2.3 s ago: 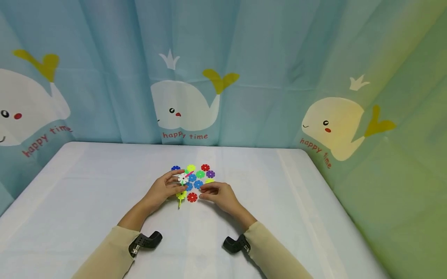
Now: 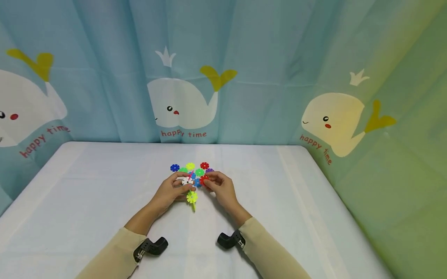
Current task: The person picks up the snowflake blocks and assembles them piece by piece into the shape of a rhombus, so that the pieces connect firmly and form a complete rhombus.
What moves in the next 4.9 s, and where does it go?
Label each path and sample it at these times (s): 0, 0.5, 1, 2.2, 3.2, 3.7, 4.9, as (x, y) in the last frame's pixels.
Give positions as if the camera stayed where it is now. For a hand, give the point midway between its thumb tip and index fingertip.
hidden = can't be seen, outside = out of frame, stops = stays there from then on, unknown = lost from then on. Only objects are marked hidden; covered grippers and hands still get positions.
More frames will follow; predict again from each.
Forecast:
red snowflake block: (204, 181) (205, 181) (205, 177) (194, 174) (192, 176) (193, 175) (190, 170)
right hand: (213, 179) (214, 178) (214, 174) (204, 171) (203, 177) (205, 173) (218, 179)

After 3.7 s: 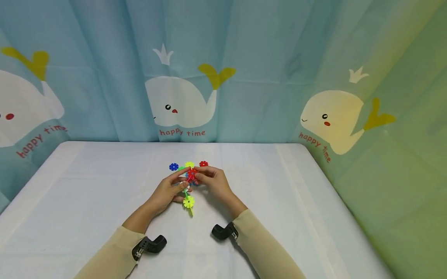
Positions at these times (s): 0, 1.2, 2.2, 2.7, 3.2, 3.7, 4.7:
chain of interlocked snowflake blocks: (187, 194) (187, 190) (187, 191) (186, 189) (185, 191) (188, 194) (194, 201)
red snowflake block: (192, 174) (189, 169) (189, 170) (187, 168) (185, 170) (191, 175) (199, 181)
left hand: (199, 175) (195, 173) (194, 172) (193, 172) (193, 173) (199, 176) (207, 182)
right hand: (204, 172) (217, 178) (217, 177) (218, 173) (217, 172) (217, 169) (214, 170)

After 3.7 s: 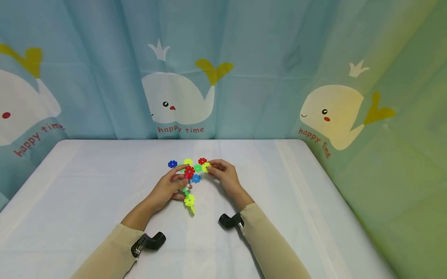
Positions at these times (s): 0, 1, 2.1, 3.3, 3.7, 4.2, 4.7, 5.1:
chain of interlocked snowflake blocks: (187, 191) (192, 198) (192, 199) (180, 192) (179, 192) (178, 192) (178, 192) (185, 191)
red snowflake block: (189, 172) (198, 178) (196, 179) (182, 175) (180, 175) (179, 175) (179, 175) (184, 176)
yellow snowflake block: (206, 167) (202, 169) (199, 171) (183, 167) (182, 167) (182, 166) (180, 167) (185, 167)
left hand: (198, 173) (205, 180) (204, 179) (191, 175) (190, 172) (190, 171) (189, 172) (194, 171)

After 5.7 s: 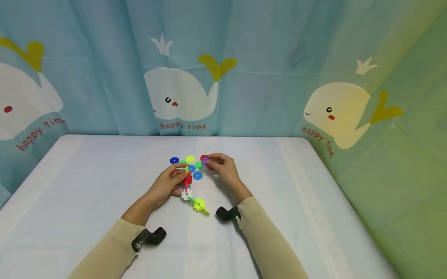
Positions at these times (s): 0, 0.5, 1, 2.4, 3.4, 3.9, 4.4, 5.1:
chain of interlocked snowflake blocks: (187, 195) (187, 196) (187, 196) (187, 197) (186, 199) (186, 198) (184, 194) (178, 188)
red snowflake block: (187, 179) (189, 180) (190, 181) (190, 182) (190, 183) (190, 183) (187, 179) (180, 174)
yellow snowflake block: (187, 170) (188, 170) (190, 172) (190, 174) (191, 175) (191, 175) (187, 171) (178, 166)
purple snowflake block: (205, 162) (197, 162) (192, 163) (192, 165) (191, 167) (191, 167) (188, 164) (178, 159)
left hand: (196, 170) (198, 171) (198, 171) (198, 168) (198, 170) (199, 170) (194, 167) (186, 161)
right hand: (215, 160) (207, 160) (202, 160) (201, 164) (201, 165) (202, 167) (205, 163) (206, 174)

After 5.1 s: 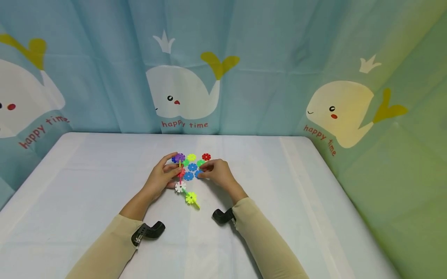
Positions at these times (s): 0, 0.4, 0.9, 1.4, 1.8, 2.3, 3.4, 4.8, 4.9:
red snowflake block: (182, 172) (182, 172) (181, 173) (182, 174) (182, 175) (183, 178) stops
yellow snowflake block: (180, 164) (180, 164) (180, 165) (181, 166) (182, 166) (185, 169) stops
purple snowflake block: (180, 157) (180, 157) (180, 158) (181, 159) (183, 160) (186, 162) stops
light blue snowflake block: (199, 174) (199, 174) (201, 174) (198, 169) (195, 166) stops
left hand: (188, 160) (188, 160) (188, 160) (189, 160) (191, 162) (194, 164) stops

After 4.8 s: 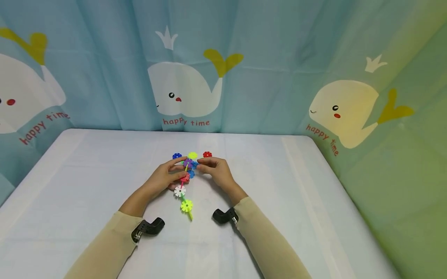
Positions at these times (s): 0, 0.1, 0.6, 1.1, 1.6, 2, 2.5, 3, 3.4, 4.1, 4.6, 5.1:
red snowflake block: (207, 154) (207, 154) (207, 154) (207, 155) (210, 155) (211, 158) (210, 165) (206, 169) (205, 169) (204, 170) (202, 172) (201, 173)
right hand: (206, 165) (207, 163) (220, 152) (216, 155) (219, 156) (220, 155) (220, 162) (215, 165) (214, 166) (213, 166) (212, 167) (210, 168)

